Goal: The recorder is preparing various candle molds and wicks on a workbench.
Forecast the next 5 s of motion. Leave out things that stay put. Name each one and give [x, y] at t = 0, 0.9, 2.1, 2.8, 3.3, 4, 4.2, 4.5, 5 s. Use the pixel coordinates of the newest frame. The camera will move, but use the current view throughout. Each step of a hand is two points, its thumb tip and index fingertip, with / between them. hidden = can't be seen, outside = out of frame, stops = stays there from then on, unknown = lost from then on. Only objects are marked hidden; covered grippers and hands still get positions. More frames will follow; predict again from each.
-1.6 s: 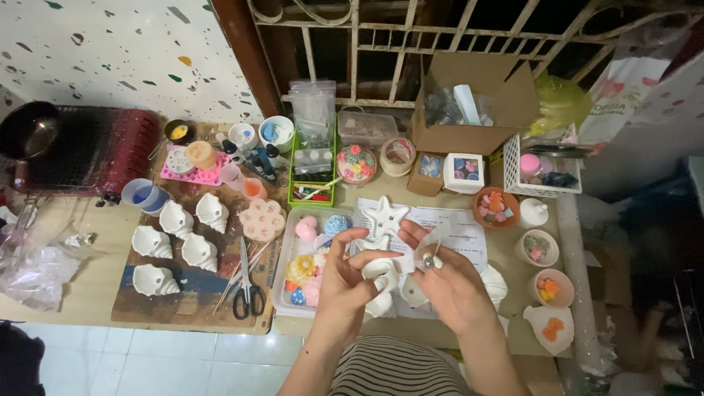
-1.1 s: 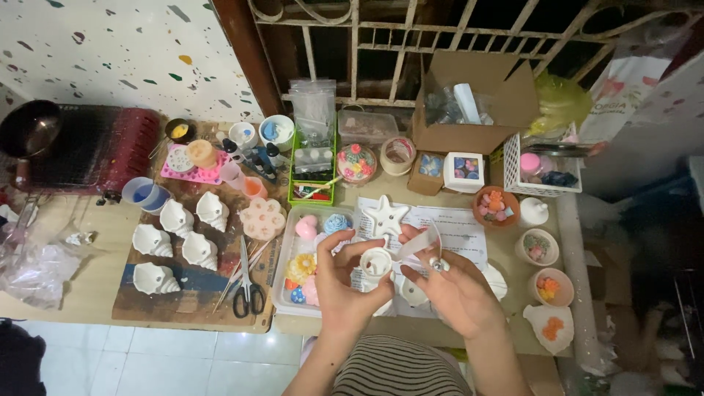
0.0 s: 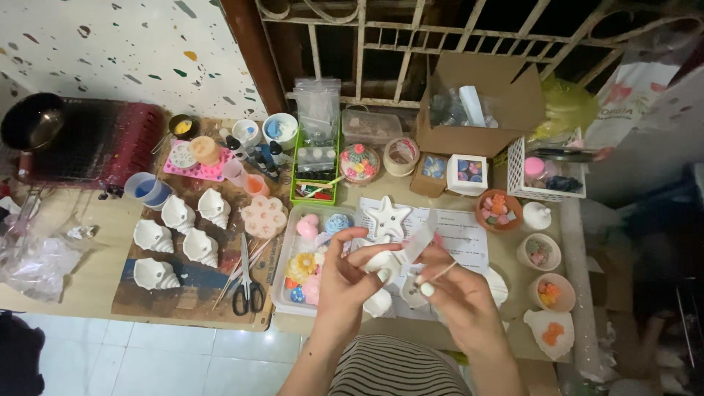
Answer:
white roll of adhesive dots: [382, 266] [397, 290] [320, 252] [251, 283] [252, 302] [390, 328] [391, 320] [392, 309] [393, 290]
candle wick with metal tab: [441, 273] [472, 261] [441, 241] hidden hidden hidden [475, 326] [476, 324] [467, 261]
white seashell candle mold: [377, 303] [377, 303] [377, 303] [377, 303] [372, 293] [398, 279] [424, 286] [433, 273] [435, 267]
left hand: [384, 277]/[365, 232] [399, 307]/[380, 247] [329, 259]/[295, 222] [244, 286]/[223, 266] [236, 295]/[240, 281] [385, 317]/[392, 249] [402, 326]/[417, 248] [410, 314]/[419, 241] [415, 312]/[422, 241]
right hand: [428, 290]/[425, 280] [427, 271]/[432, 259] [435, 251]/[425, 241] [382, 306]/[381, 304] [379, 323]/[381, 321] [425, 341]/[421, 333] [447, 342]/[429, 316] [443, 341]/[432, 313] [427, 278]/[425, 266]

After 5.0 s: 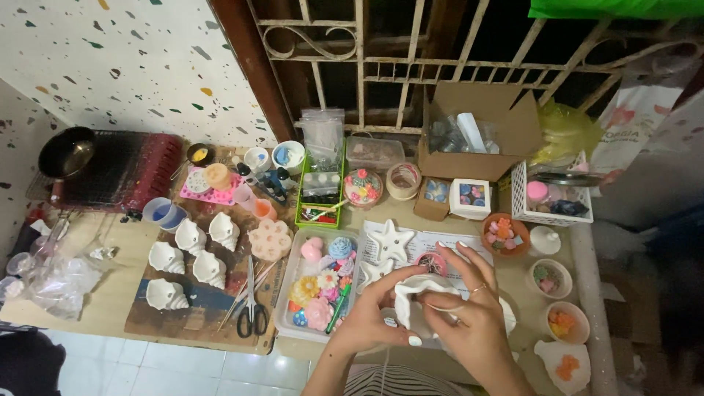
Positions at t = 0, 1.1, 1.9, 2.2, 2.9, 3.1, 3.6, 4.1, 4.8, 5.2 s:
white roll of adhesive dots: [393, 320] [357, 297] [418, 331] [444, 362] [434, 267] [434, 259] [440, 254] [450, 264] [372, 297] [408, 246]
white seashell candle mold: [424, 301] [473, 270] stops
pink cup of wick tabs: [431, 264] [431, 264] [431, 264] [431, 264] [431, 264] [431, 264] [431, 264] [440, 263] [377, 298] [410, 246]
left hand: [414, 345]/[422, 270] [344, 285]/[354, 279] [423, 349]/[420, 319] [441, 383]/[446, 352] [434, 280]/[434, 268] [429, 273]/[430, 248] [433, 272]/[431, 236] [441, 282]/[429, 241] [377, 327]/[373, 270] [323, 288]/[308, 245]
right hand: [427, 309]/[424, 297] [466, 275]/[470, 278] [436, 335]/[433, 328] [452, 365]/[448, 356] outside outside outside outside [407, 304]/[401, 305] [428, 266]/[420, 272]

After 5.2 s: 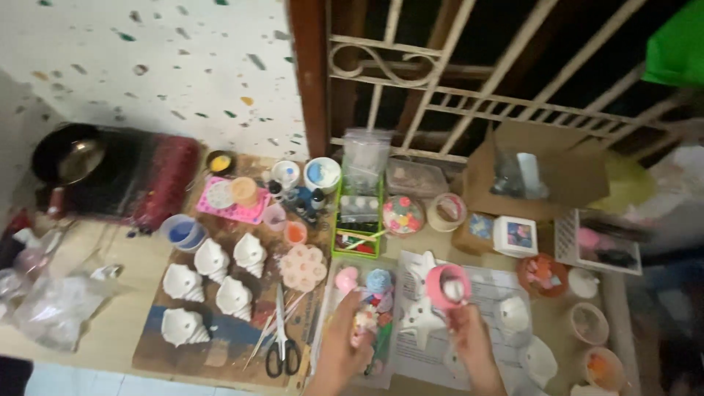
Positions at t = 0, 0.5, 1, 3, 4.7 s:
white roll of adhesive dots: [452, 289] [450, 284] [463, 273] stops
pink cup of wick tabs: [448, 286] [449, 283] [461, 270] stops
white plastic basket of supplies: [598, 245] [598, 245] [594, 225] outside hidden
yellow bag with ribbon rolls: [618, 181] [618, 181] [618, 181] outside hidden
black ribbon spool: [605, 216] [605, 216] [605, 216] outside hidden
cardboard box with yellow tape: hidden hidden hidden [582, 221] [563, 199]
left hand: [374, 343]/[360, 297] [358, 335]/[356, 332] [456, 315]/[448, 298] outside [481, 311]/[490, 295]
right hand: [461, 305]/[452, 310] [448, 294]/[445, 298] [556, 240]/[549, 242] outside [541, 225]/[541, 222]

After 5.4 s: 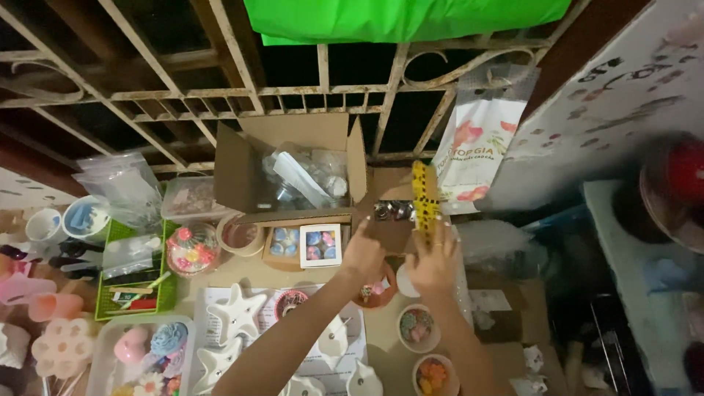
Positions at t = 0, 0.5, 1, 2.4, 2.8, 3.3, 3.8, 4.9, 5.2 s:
silver tealight cups: hidden hidden hidden [388, 233] [382, 243] [385, 242] [381, 235] [368, 260] [368, 262]
left hand: [380, 272]/[379, 251] [384, 262]/[380, 227] [390, 254]/[392, 243] [379, 226]/[387, 225] [383, 230]/[391, 230] [379, 229]/[392, 230] [379, 222]/[385, 225] [349, 242]/[373, 246] [347, 244]/[375, 245]
right hand: [412, 255]/[422, 232] [445, 236]/[444, 227] [440, 224]/[440, 218] [415, 243]/[404, 227] [412, 243]/[402, 227] [413, 246]/[412, 226] [410, 244]/[414, 226] [385, 234]/[388, 224] [421, 232]/[405, 225]

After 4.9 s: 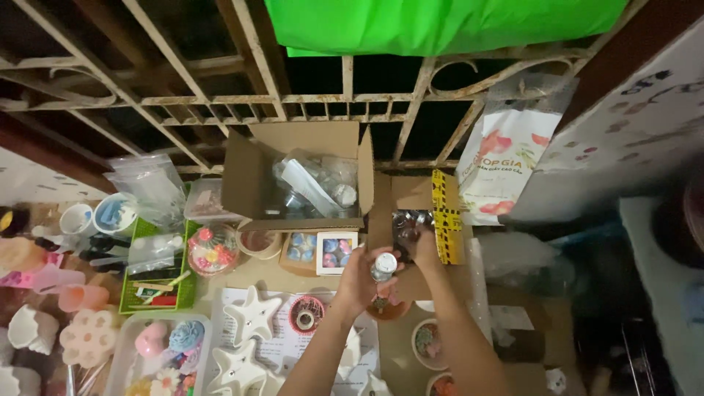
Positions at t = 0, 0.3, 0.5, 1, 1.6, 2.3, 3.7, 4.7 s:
silver tealight cups: [385, 265] [384, 268] [398, 283] [380, 302] [373, 307] [370, 319] [390, 373] [354, 390]
silver tealight cup: hidden [427, 237] [428, 251] [415, 235] hidden hidden hidden hidden
silver tealight cup: hidden hidden hidden hidden hidden [420, 228] [435, 335] outside
left hand: [366, 246]/[390, 252] [364, 249]/[392, 251] [394, 264]/[411, 268] [380, 283]/[388, 282] [360, 291]/[376, 287] [364, 302]/[383, 302] [372, 337]/[412, 337] [343, 370]/[366, 363]
right hand: [403, 237]/[407, 227] [441, 238]/[424, 230] [450, 253]/[422, 243] [419, 248]/[418, 231] [404, 230]/[399, 216] [417, 245]/[421, 232] [416, 360]/[428, 318] outside/[408, 357]

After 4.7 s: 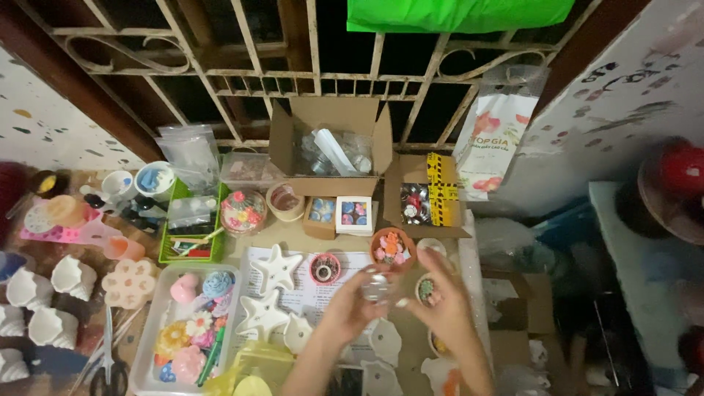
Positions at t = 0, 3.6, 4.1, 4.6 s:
white plastic basket of supplies: hidden [454, 351] [456, 217] [446, 207]
yellow bag with ribbon rolls: [253, 376] [410, 269] [452, 155] [449, 146]
black ribbon spool: hidden [475, 327] [463, 198] [451, 186]
left hand: [367, 272]/[385, 269] [252, 346]/[272, 341] unknown
right hand: [407, 298]/[421, 252] [481, 380]/[487, 375] [455, 229]/[453, 226] [455, 225]/[446, 225]

